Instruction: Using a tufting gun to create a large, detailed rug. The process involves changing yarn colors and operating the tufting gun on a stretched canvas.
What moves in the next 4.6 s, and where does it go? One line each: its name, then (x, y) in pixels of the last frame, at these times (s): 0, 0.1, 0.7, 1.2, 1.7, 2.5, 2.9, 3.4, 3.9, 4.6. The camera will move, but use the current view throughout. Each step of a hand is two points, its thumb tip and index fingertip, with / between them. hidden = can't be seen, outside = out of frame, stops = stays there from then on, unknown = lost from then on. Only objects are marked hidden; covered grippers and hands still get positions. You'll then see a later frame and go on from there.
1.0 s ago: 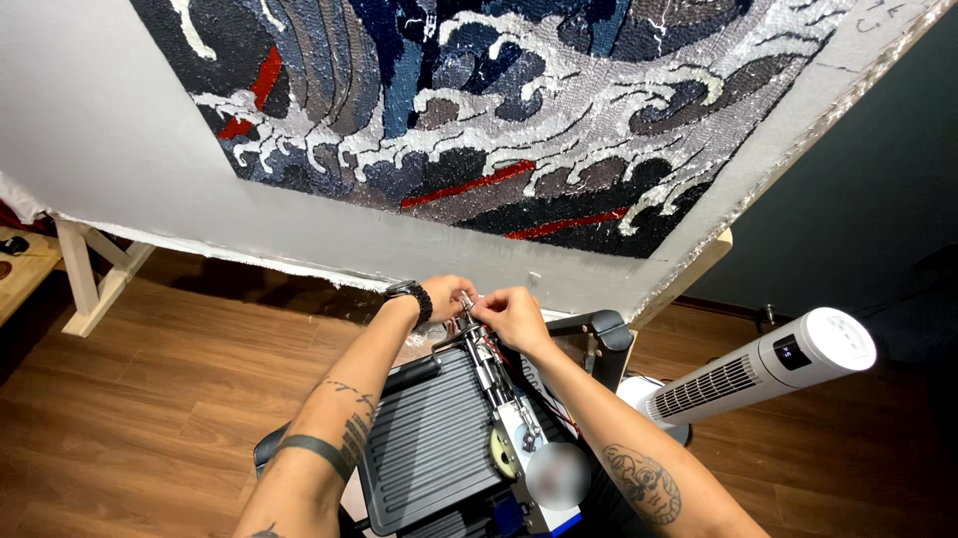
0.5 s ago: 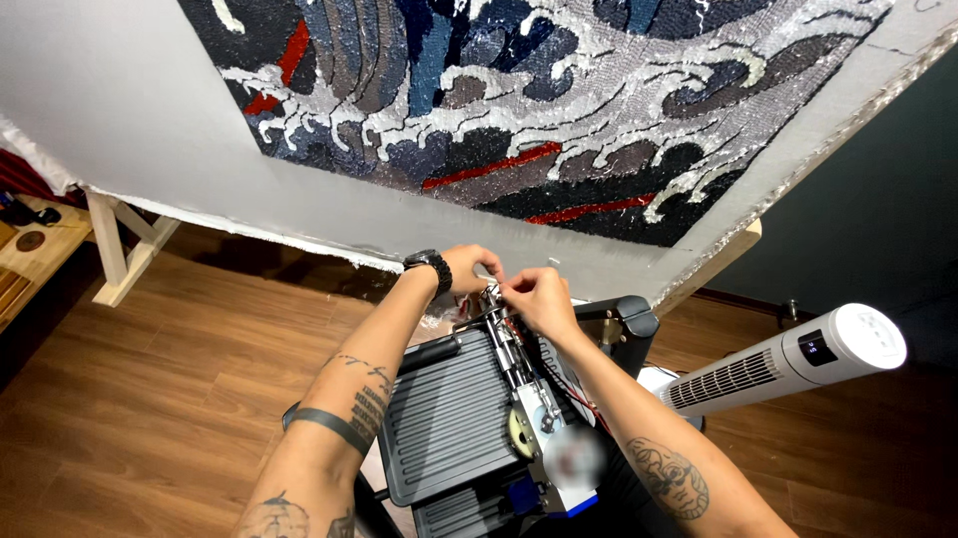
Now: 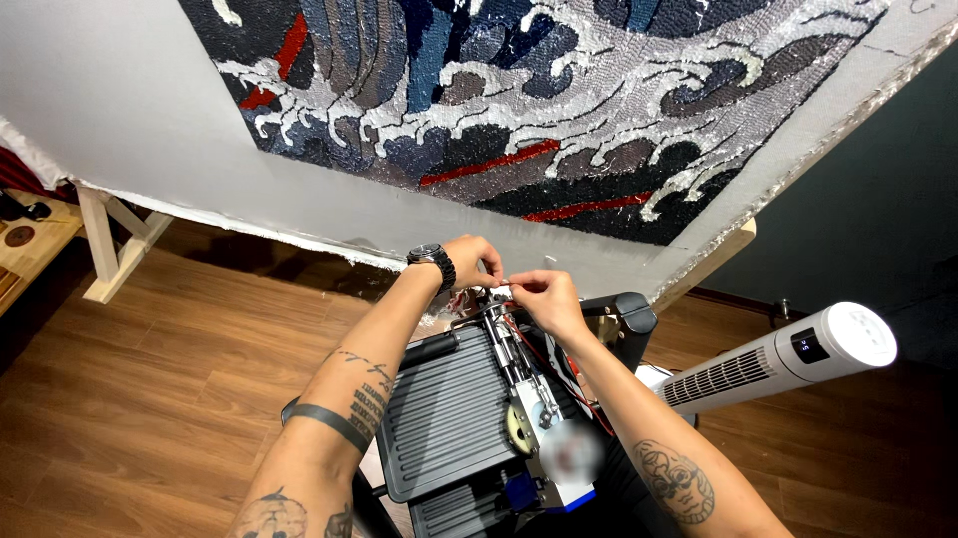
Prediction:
red yarn strand: (527, 335) (525, 335) (522, 329) (521, 327) (522, 330) (522, 332) (520, 333) (458, 296) (471, 301) (425, 289)
left hand: (497, 287)/(497, 283) (497, 287)/(496, 283) (498, 283)/(499, 274) (497, 282)/(500, 277) (499, 283)/(499, 284) (502, 292)/(499, 283) (496, 281)/(494, 283) (432, 306)/(426, 300) (470, 295)/(476, 284) (365, 267)/(361, 270)
right hand: (508, 290)/(504, 281) (510, 288)/(507, 274) (502, 284)/(500, 274) (501, 283)/(501, 273) (499, 284)/(500, 273) (503, 282)/(504, 266) (501, 286)/(500, 274) (489, 293)/(487, 281) (485, 298)/(482, 288) (472, 299)/(479, 283)

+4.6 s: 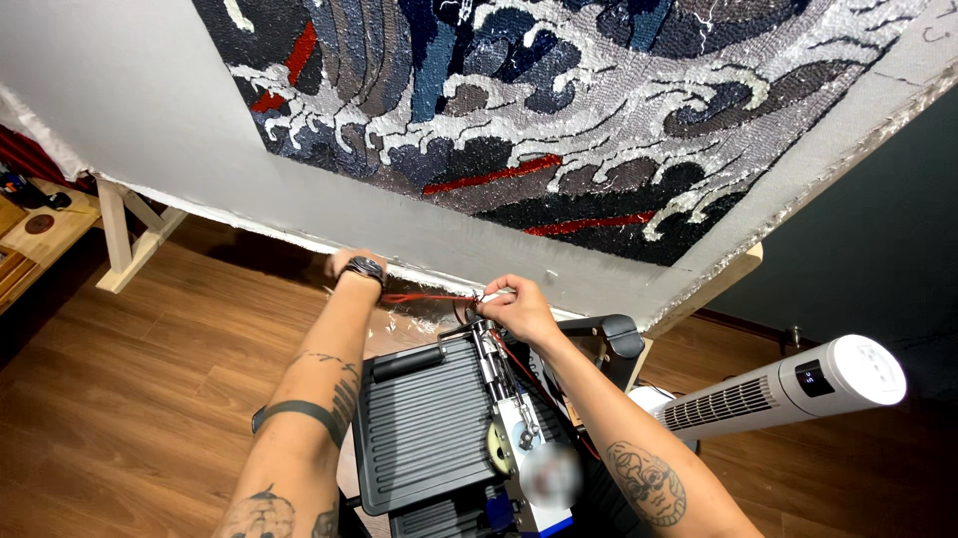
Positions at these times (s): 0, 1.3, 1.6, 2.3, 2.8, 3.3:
red yarn strand: (431, 297) (539, 387) stops
thin wire yarn threader: (485, 299) (520, 287) (572, 289) (843, 145) (879, 101) hidden
left hand: (373, 272)/(368, 275) (521, 283)/(532, 266) (558, 271)/(566, 256) (634, 234)/(636, 231) (723, 138)/(707, 94) (517, 234)/(515, 216)
right hand: (476, 311)/(484, 295) (529, 242)/(533, 229) (589, 239)/(588, 227) (872, 127)/(864, 122) (893, 91)/(887, 86) (762, 239)/(767, 229)

